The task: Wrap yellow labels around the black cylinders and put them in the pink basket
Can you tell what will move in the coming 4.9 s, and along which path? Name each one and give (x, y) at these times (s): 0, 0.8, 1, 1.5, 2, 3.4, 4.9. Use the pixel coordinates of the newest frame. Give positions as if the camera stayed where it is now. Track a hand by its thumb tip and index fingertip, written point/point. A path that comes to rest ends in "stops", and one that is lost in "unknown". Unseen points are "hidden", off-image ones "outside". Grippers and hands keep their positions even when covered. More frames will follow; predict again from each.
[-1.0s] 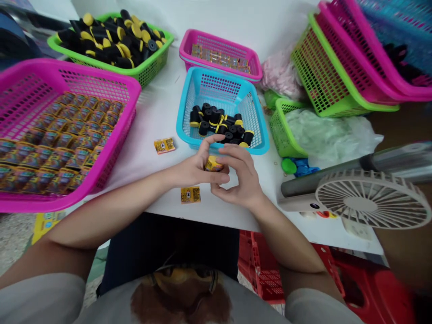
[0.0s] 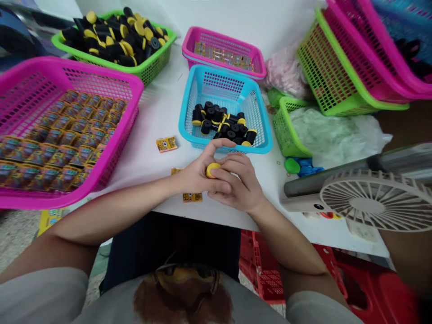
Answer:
black cylinder with yellow cap and label: (213, 171) (215, 173) (168, 176) (65, 127) hidden hidden hidden
black cylinder with yellow cap: hidden hidden hidden hidden hidden (242, 144) (253, 153)
yellow printed label: (192, 195) (192, 195) (192, 195) (192, 195) (192, 195) (208, 191) (229, 163)
left hand: (229, 193)/(234, 147) (230, 194)/(219, 168) (172, 185)/(170, 169) (95, 139)/(84, 135) (94, 136)/(93, 135) (195, 197)/(199, 198) (230, 162)/(222, 171)
right hand: (209, 185)/(207, 176) (212, 183)/(216, 182) (206, 197)/(216, 217) (233, 156)/(235, 148) (219, 142)/(212, 136) (236, 151)/(236, 141) (265, 152)/(255, 141)

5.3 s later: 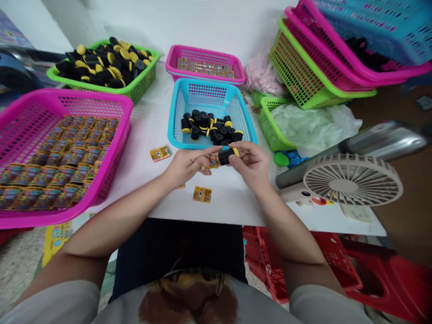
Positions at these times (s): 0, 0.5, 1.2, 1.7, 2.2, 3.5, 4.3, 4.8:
black cylinder with yellow cap: (227, 157) (217, 161) (207, 154) (207, 163) (206, 168) (55, 151) hidden hidden
yellow printed label: (213, 161) (208, 163) (204, 157) (205, 167) hidden hidden hidden hidden
yellow printed label: (202, 193) (202, 193) (202, 193) (202, 193) (202, 193) (202, 193) (201, 219) (201, 149)
left hand: (216, 157)/(217, 164) (220, 170)/(223, 143) (222, 161)/(210, 132) (220, 174)/(220, 147) (221, 179)/(217, 138) (75, 146)/(66, 151) (192, 230)/(201, 219) (208, 147)/(188, 155)
right hand: (229, 157)/(228, 148) (222, 172)/(222, 157) (206, 171)/(212, 147) (204, 175)/(204, 158) (204, 181)/(201, 170) (231, 131)/(228, 126) (227, 138)/(224, 135) (227, 144)/(225, 137)

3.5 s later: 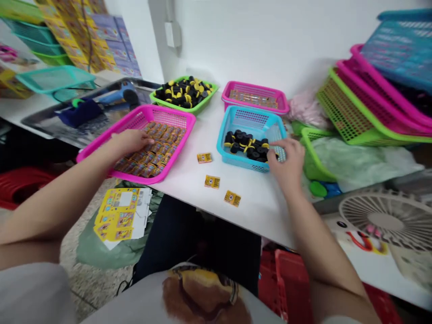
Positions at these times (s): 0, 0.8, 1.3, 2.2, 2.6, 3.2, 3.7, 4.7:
black cylinder with yellow cap: hidden (271, 152) (270, 156) (267, 167) (265, 168) (262, 174) (263, 174) (253, 174)
yellow printed label: (232, 198) (227, 219) (246, 158) (247, 178) (246, 174) (247, 177) (249, 176) (243, 175)
left hand: (158, 140)/(152, 142) (220, 223)/(228, 219) (256, 156)/(236, 160) (252, 171)/(236, 182) (247, 161)/(235, 182) (253, 167)/(242, 179) (252, 162)/(238, 183) (254, 179)/(254, 174)
right hand: (272, 151)/(269, 146) (266, 156)/(263, 153) (267, 159)/(266, 154) (273, 169)/(274, 162) (266, 171)/(270, 164) (260, 178)/(264, 169) (262, 178)/(265, 169) (248, 173)/(252, 167)

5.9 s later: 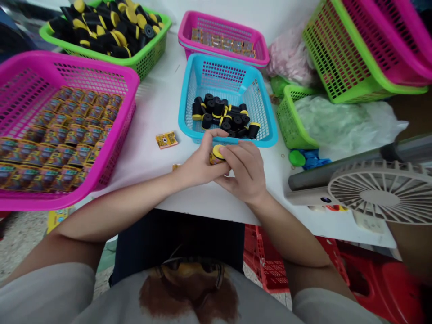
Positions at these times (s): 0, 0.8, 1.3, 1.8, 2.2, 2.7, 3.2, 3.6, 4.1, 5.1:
black cylinder with yellow cap: (217, 155) (212, 167) (217, 158) (23, 111) hidden hidden hidden hidden hidden hidden
black cylinder with yellow cap: hidden hidden hidden hidden hidden hidden (243, 119) (242, 141) (241, 143) (255, 144)
yellow printed label: hidden hidden hidden (179, 176) (179, 176) (179, 176) (179, 176) (183, 174) (183, 174) (224, 168)
left hand: (232, 168)/(226, 139) (234, 191)/(239, 142) (230, 175)/(221, 147) (61, 124)/(41, 119) (60, 124)/(43, 130) (176, 187)/(183, 185) (175, 190)/(187, 188) (177, 179)/(184, 171) (170, 179)/(172, 183) (226, 165)/(217, 172)
right hand: (213, 171)/(218, 150) (215, 182)/(206, 179) (217, 166)/(221, 161) (220, 160)/(214, 160) (232, 147)/(226, 149) (223, 140)/(225, 137) (229, 122)/(238, 114) (229, 143)/(237, 134) (227, 145)/(233, 136) (266, 142)/(259, 133)

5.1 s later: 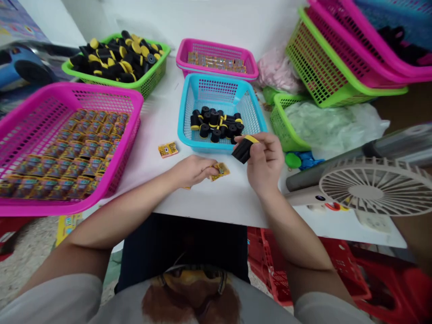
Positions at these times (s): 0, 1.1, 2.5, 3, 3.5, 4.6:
black cylinder with yellow cap: (245, 148) (218, 158) (206, 161) (204, 163) (206, 168) (206, 189)
yellow printed label: (219, 171) (207, 161) hidden hidden hidden hidden
left hand: (221, 169)/(215, 176) (220, 167)/(220, 141) (222, 169)/(212, 136) (217, 168)/(208, 139) (224, 178)/(216, 143) (221, 218)/(210, 182)
right hand: (253, 146)/(249, 139) (219, 164)/(224, 150) (204, 172)/(202, 157) (203, 174)/(199, 162) (205, 177)/(199, 173) (205, 195)/(204, 189)

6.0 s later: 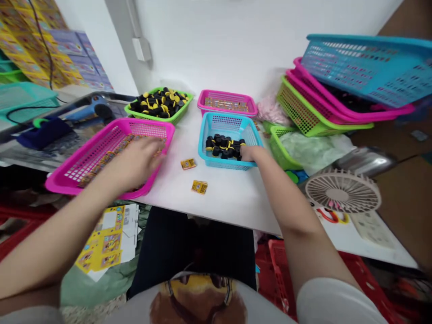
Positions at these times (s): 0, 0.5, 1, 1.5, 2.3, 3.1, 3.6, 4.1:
black cylinder with yellow cap: hidden (241, 152) (237, 161) (236, 161) (246, 159) (238, 164) (231, 166) (226, 167)
yellow printed label: (199, 187) (200, 190) (207, 202) (202, 192) (231, 168) (231, 168) (226, 167) (226, 171)
left hand: (166, 161)/(166, 159) (195, 205)/(202, 199) (195, 216)/(208, 209) (192, 195)/(198, 193) (221, 171)/(234, 160) (232, 171)/(238, 155) (233, 174)/(227, 143) (234, 172)/(230, 144)
right hand: (238, 160)/(240, 158) (235, 154)/(238, 150) (233, 166)/(234, 162) (233, 166)/(232, 161) (250, 160)/(248, 152) (238, 170)/(240, 161) (232, 170)/(233, 162) (225, 176)/(227, 161)

